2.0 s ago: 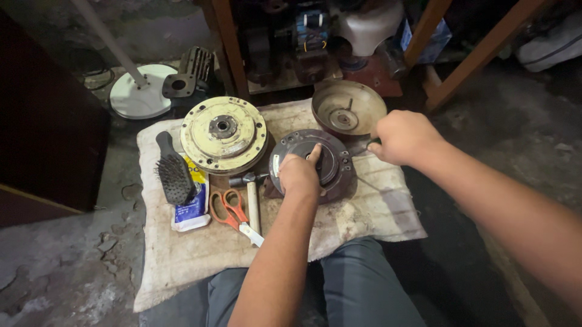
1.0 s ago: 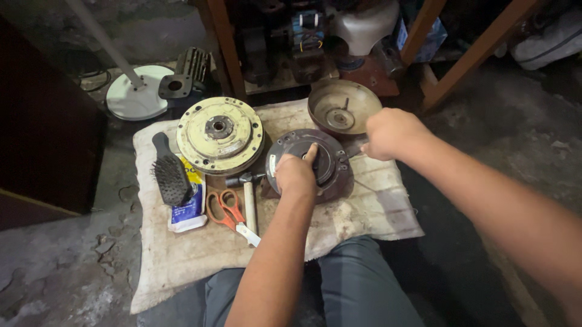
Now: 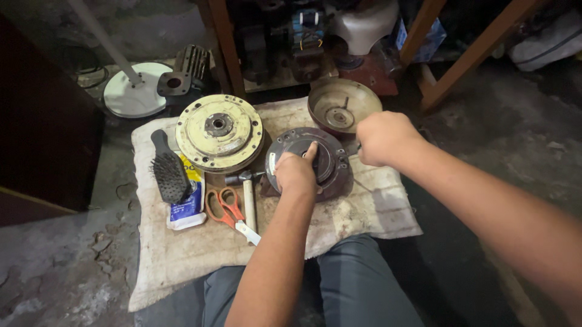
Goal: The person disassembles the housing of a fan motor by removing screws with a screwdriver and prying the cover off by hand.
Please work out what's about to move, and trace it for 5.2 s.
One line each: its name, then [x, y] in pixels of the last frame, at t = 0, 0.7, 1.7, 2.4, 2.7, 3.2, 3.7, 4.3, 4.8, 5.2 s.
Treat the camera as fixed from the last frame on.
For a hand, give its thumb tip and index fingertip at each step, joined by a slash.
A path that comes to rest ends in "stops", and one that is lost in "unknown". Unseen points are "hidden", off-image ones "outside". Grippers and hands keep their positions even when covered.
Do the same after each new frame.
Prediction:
green-handled screwdriver: [360, 146] [356, 142] [372, 159] [350, 154] [348, 153] [350, 154] [348, 154] [355, 159] [348, 153] [350, 154]
left hand: [315, 187]/[314, 147] [320, 149]/[298, 158] [321, 153]/[305, 153] [313, 177]/[317, 145] [319, 151]/[295, 157] [314, 179]/[319, 148] [312, 187]/[317, 147] [317, 171]/[322, 138] [302, 169]/[319, 141] [314, 193]/[318, 142]
right hand: [370, 153]/[372, 149] [364, 140]/[367, 136] [368, 161]/[370, 151] [340, 160]/[347, 158] [340, 161]/[343, 157] [342, 162]/[343, 156] [341, 162]/[345, 159] [348, 162]/[346, 160] [346, 157]/[344, 155] [342, 161]/[344, 156]

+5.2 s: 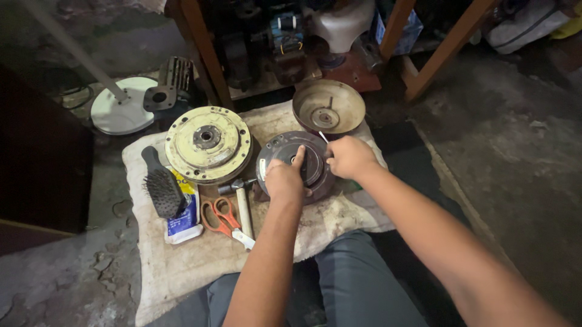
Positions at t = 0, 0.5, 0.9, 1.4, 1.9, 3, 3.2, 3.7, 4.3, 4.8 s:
right hand: [330, 163]/[332, 158] [331, 161]/[329, 156] [326, 161]/[334, 158] [328, 162]/[331, 161] [329, 164]/[327, 160] [331, 165]/[327, 165] [332, 160]/[328, 153] [330, 164]/[328, 159] [331, 165]/[323, 157] [327, 163]/[323, 148]

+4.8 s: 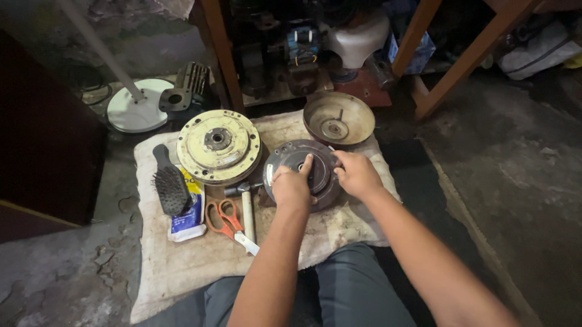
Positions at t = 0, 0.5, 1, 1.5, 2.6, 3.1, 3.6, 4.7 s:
left hand: [310, 204]/[312, 159] [307, 193]/[311, 156] [309, 203]/[311, 158] [310, 204]/[311, 157] [308, 198]/[312, 154] [310, 201]/[312, 155] [298, 185]/[300, 153] [286, 201]/[285, 200]
right hand: [337, 170]/[333, 155] [334, 171]/[336, 164] [335, 173]/[331, 169] [352, 151]/[353, 156] [350, 165]/[354, 154] [354, 132]/[353, 134] [303, 187]/[322, 163] [291, 191]/[301, 146]

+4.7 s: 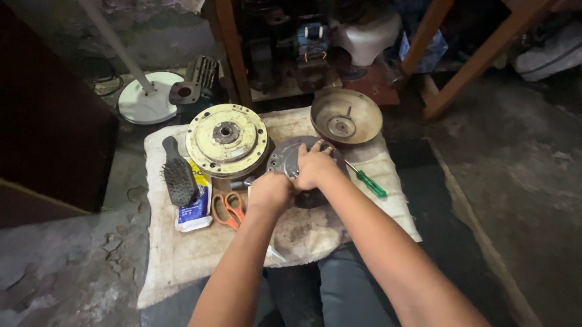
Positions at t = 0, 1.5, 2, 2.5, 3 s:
green-handled screwdriver: [361, 175] [361, 175] [363, 178] [366, 163] [361, 149]
left hand: [289, 196]/[288, 194] [298, 193]/[291, 162] [296, 203]/[310, 150] stops
right hand: [295, 186]/[306, 142] [312, 176]/[292, 150] [344, 176]/[339, 160] [372, 174]/[374, 161] [363, 143]/[369, 134]

